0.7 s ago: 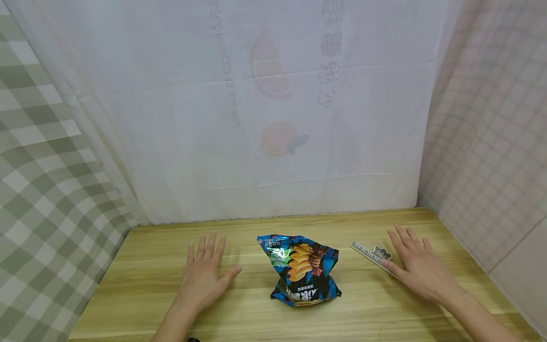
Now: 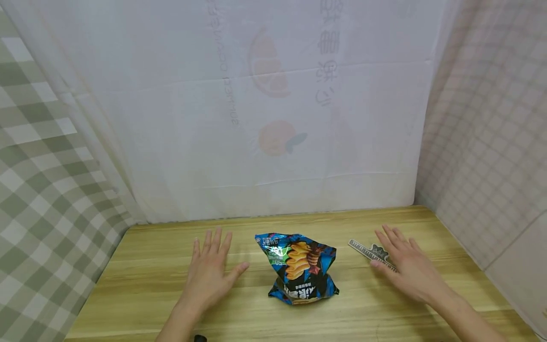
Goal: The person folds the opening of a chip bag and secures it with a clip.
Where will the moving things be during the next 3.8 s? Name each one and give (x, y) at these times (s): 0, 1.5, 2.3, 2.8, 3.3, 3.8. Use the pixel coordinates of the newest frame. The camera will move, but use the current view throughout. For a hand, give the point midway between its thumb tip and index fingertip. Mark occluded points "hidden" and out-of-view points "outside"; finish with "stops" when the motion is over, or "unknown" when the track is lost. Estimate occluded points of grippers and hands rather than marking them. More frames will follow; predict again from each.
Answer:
left hand: (243, 248) (282, 239) (298, 236) (301, 236) (305, 238) (308, 238)
right hand: (381, 246) (353, 250) (340, 254) stops

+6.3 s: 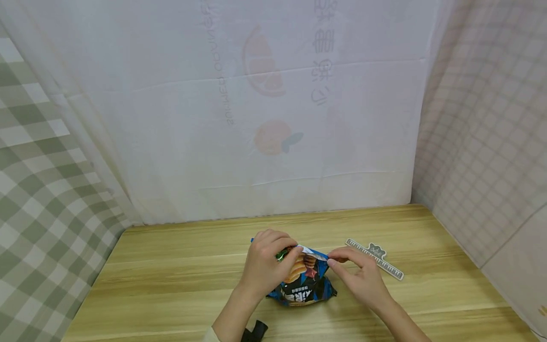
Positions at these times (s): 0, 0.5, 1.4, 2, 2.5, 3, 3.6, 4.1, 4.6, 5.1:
right hand: (335, 263) (331, 265) (333, 267) (334, 265) (335, 265) (350, 260) (373, 248) (380, 254) stops

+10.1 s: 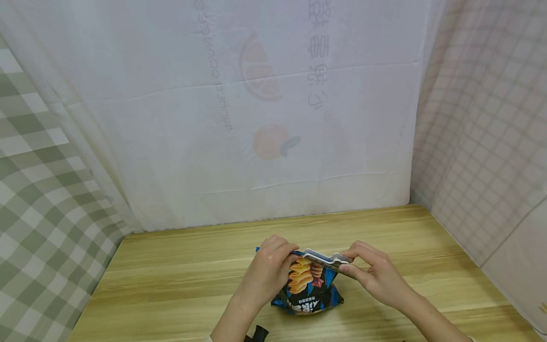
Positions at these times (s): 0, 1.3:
long piano-key patterned clip: (331, 262) (319, 257)
right hand: (346, 268) (335, 264)

